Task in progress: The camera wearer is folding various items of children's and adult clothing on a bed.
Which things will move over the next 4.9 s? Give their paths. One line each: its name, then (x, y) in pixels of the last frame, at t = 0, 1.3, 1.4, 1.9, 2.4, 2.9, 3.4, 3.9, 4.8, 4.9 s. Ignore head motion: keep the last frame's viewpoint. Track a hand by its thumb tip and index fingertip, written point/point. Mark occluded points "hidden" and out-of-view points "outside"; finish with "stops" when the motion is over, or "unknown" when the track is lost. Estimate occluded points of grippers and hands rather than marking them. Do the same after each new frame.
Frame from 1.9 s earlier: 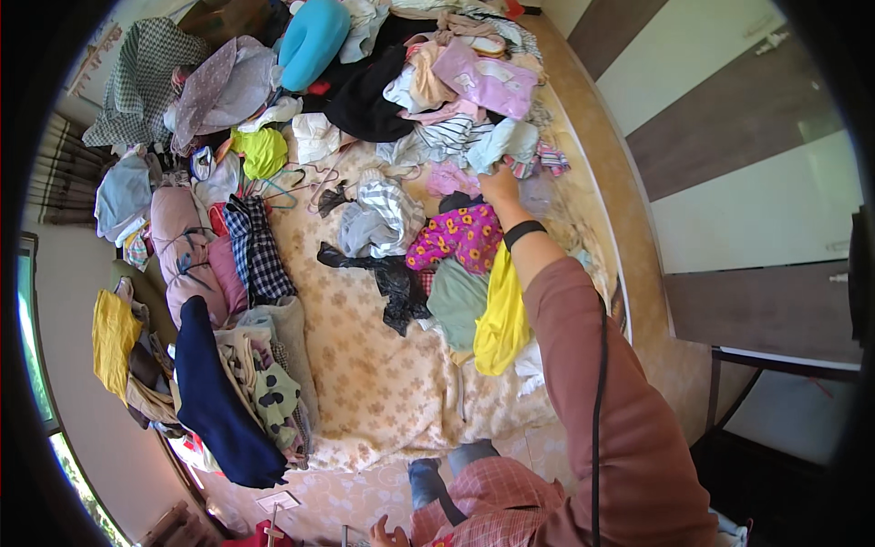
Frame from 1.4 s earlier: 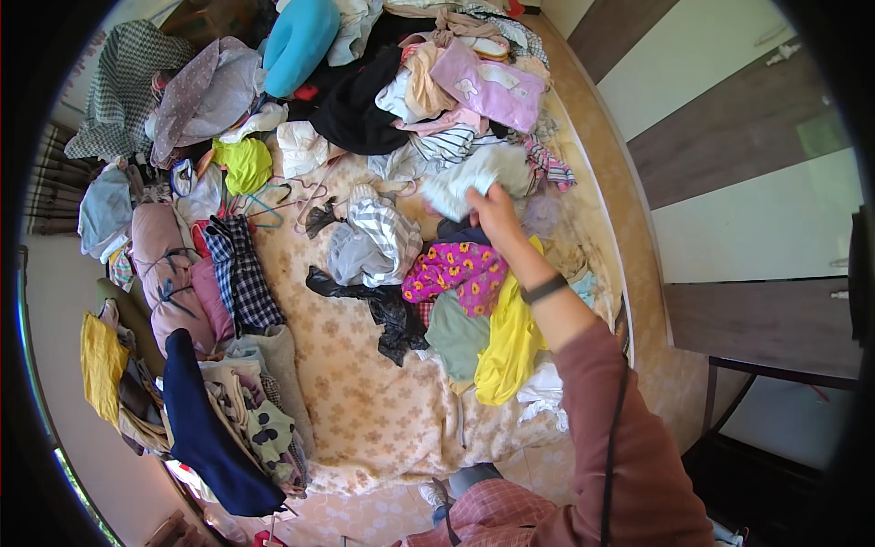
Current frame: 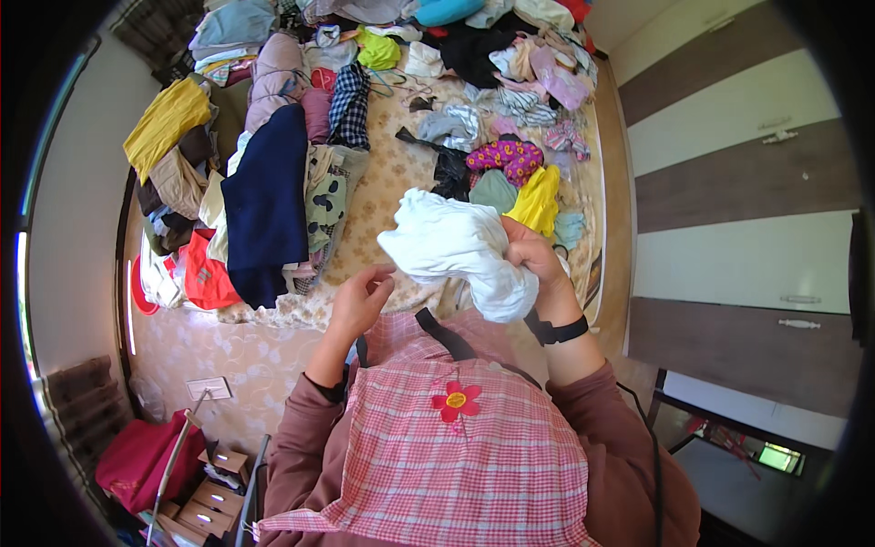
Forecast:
pale blue-white garment: (458, 249) (260, 185) (266, 185) (265, 172) stops
gray and white striped shorts: (461, 124) (461, 124) (461, 124) (461, 124) (461, 124) (461, 124) (462, 122) (552, 51) (413, 174) (409, 181)
left hand: (389, 285)/(388, 271) (241, 232)/(239, 218) (245, 241)/(240, 231) (282, 203)/(262, 177) (288, 224)/(266, 200) (287, 220)/(267, 197) unknown
right hand: (511, 263)/(470, 222) (480, 252)/(476, 231) (489, 254)/(485, 236) (454, 247)/(455, 231) (476, 155)/(481, 132) (485, 124)/(489, 127) (484, 125)/(486, 126) (595, 24)/(571, 16) (508, 112)/(515, 89) (485, 111)/(482, 98)

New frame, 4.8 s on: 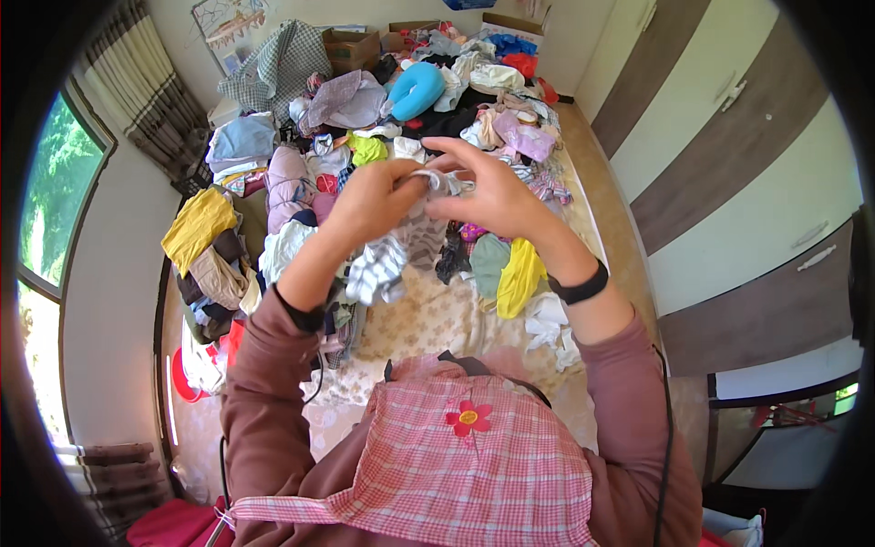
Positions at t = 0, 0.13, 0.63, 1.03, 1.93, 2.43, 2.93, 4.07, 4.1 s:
gray and white striped shorts: (399, 239) (397, 245) (427, 195) (409, 229) (395, 288) (418, 282) (351, 246) (293, 268) (293, 265)
left hand: (419, 187)/(419, 182) (420, 178)/(415, 178) (374, 174)/(376, 177) (363, 172)/(372, 180) (361, 252)/(363, 253) (429, 290)/(403, 284) (321, 215)/(317, 205) (305, 284)/(279, 261) (308, 285)/(283, 262)
right hand: (445, 173)/(448, 156) (430, 178)/(429, 170) (482, 143)/(478, 137) (487, 168)/(488, 178) (441, 247)/(439, 245) (428, 273)/(413, 279) (453, 268)/(445, 272) (452, 296)/(448, 296) (452, 297)/(448, 297)

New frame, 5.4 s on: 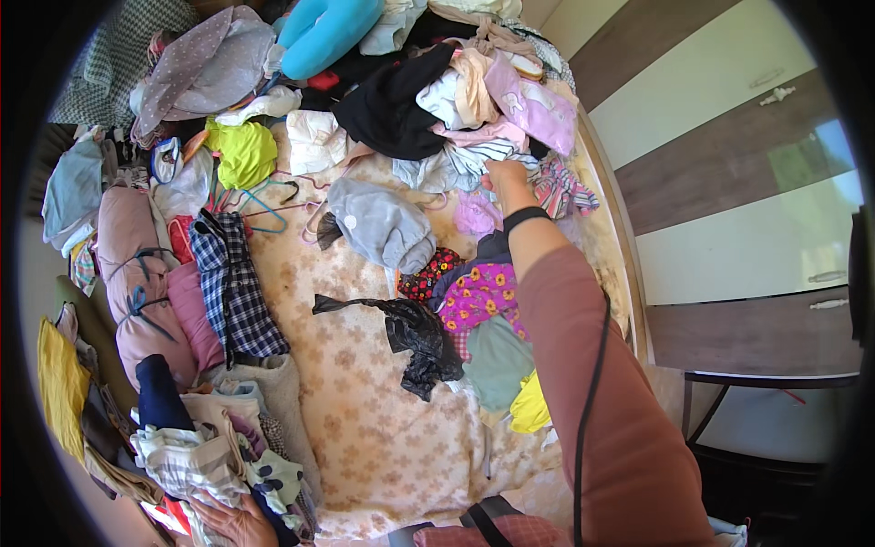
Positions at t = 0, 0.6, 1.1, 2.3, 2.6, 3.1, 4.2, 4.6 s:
white shirt with thin black stripes: (485, 157) (433, 527) outside hidden outside outside outside hidden
left hand: (246, 510)/(226, 515) (247, 519)/(188, 504) outside outside outside unknown
right hand: (463, 166)/(469, 175) (575, 403)/(531, 391) (635, 538)/outside outside outside outside (668, 449)/(660, 444) outside

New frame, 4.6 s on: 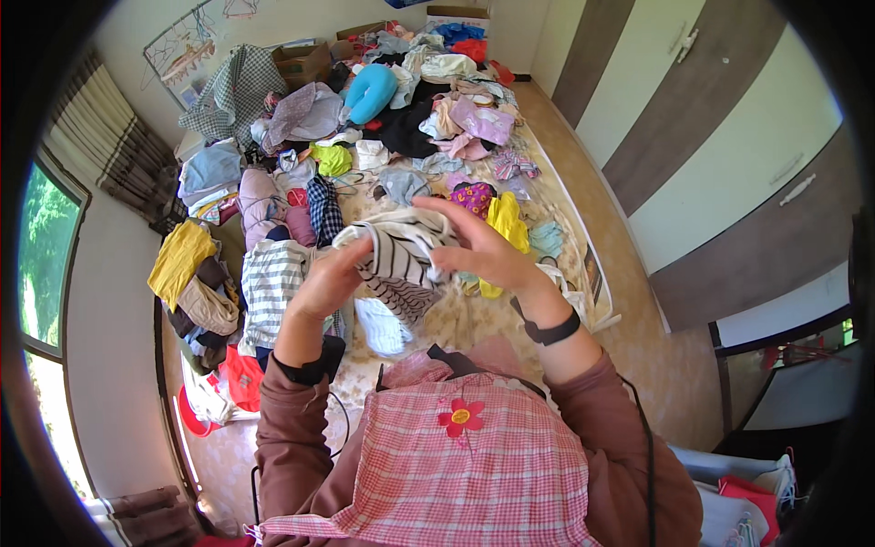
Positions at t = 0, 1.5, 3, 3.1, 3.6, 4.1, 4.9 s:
white shirt with thin black stripes: (401, 267) (477, 235) (412, 207) (414, 206) (463, 186) (445, 180) (433, 189)
left hand: (374, 257)/(384, 236) (446, 202)/(451, 179) (357, 108)/(370, 115) (358, 128)/(362, 135) (405, 231)/(404, 220) (291, 109)/(298, 117) (282, 141)/(287, 144)
right hand: (435, 247)/(424, 203) (460, 181)/(450, 169) (457, 148)/(449, 136) (439, 136)/(433, 112) (494, 91)/(484, 72) (611, 70)/(598, 58) (575, 101)/(572, 82)

